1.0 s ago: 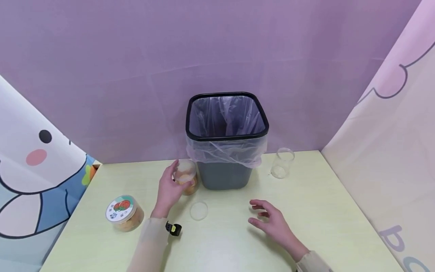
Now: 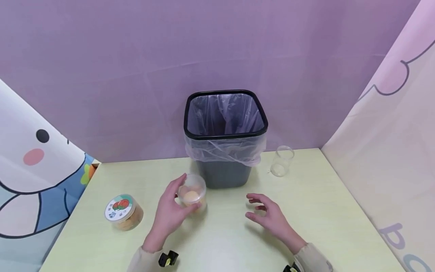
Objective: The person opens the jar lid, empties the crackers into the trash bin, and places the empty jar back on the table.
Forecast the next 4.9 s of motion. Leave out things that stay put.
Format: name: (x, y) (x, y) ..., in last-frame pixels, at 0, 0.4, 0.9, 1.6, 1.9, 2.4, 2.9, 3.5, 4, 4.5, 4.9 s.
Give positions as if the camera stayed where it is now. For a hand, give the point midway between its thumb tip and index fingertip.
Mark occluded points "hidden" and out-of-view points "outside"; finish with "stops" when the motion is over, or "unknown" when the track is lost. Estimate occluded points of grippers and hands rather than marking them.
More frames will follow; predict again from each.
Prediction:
clear plastic jar: (194, 196) (211, 211) (225, 218) stops
large translucent jar lid: (192, 188) (208, 202) (225, 210) stops
bunch of round crackers: (192, 198) (209, 212) (224, 219) (226, 218) stops
left hand: (192, 190) (210, 204) (226, 213) (226, 211) (225, 211) (225, 211) (225, 209) stops
right hand: (245, 206) (239, 211) (232, 217) (226, 216) stops

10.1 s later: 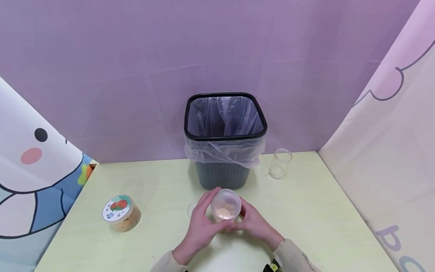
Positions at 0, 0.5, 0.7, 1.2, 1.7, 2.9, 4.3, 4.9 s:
large translucent jar lid: (226, 205) (214, 198) (206, 196) (183, 195) (175, 202) (175, 211) stops
left hand: (225, 205) (214, 198) (205, 197) (183, 196) (174, 200) (172, 208) (181, 154) (192, 131)

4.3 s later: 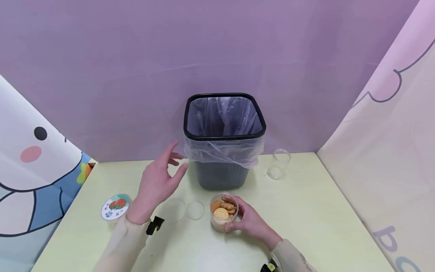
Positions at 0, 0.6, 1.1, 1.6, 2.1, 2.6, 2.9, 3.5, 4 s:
clear plastic jar: (224, 212) (224, 212) (224, 213) (223, 211) (242, 190) (275, 162) (286, 146) (287, 120) (280, 108)
bunch of round crackers: (223, 211) (223, 211) (222, 211) (223, 209) (242, 190) (275, 163) (286, 146) (287, 121) (283, 112)
left hand: (181, 154) (191, 131) (190, 119) stops
right hand: (223, 213) (223, 213) (223, 213) (223, 212) (241, 192) (274, 166) (284, 148) (286, 120) (279, 112)

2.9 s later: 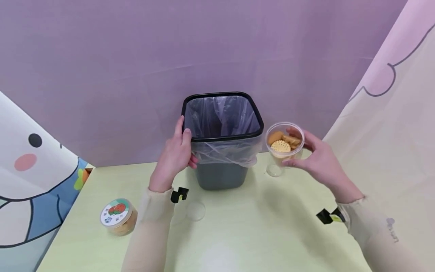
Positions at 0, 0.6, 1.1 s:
clear plastic jar: (284, 144) (284, 118) (277, 107)
bunch of round crackers: (283, 144) (284, 119) (279, 109)
right hand: (282, 146) (283, 118) (276, 110)

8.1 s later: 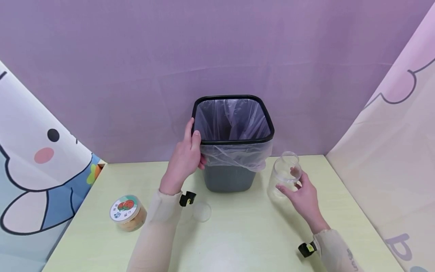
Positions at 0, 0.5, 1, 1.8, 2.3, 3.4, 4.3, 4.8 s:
cracker jar with picture label lid: (128, 213) (128, 213) (128, 213) (128, 213) (128, 213) (128, 213) (131, 213) (140, 210)
left hand: (195, 124) (195, 124) (195, 124) (190, 135) (179, 158) (131, 201) (125, 205) (136, 204)
right hand: (286, 178) (284, 184) (284, 185) (288, 190) (293, 199) (258, 219) (242, 223) (242, 222)

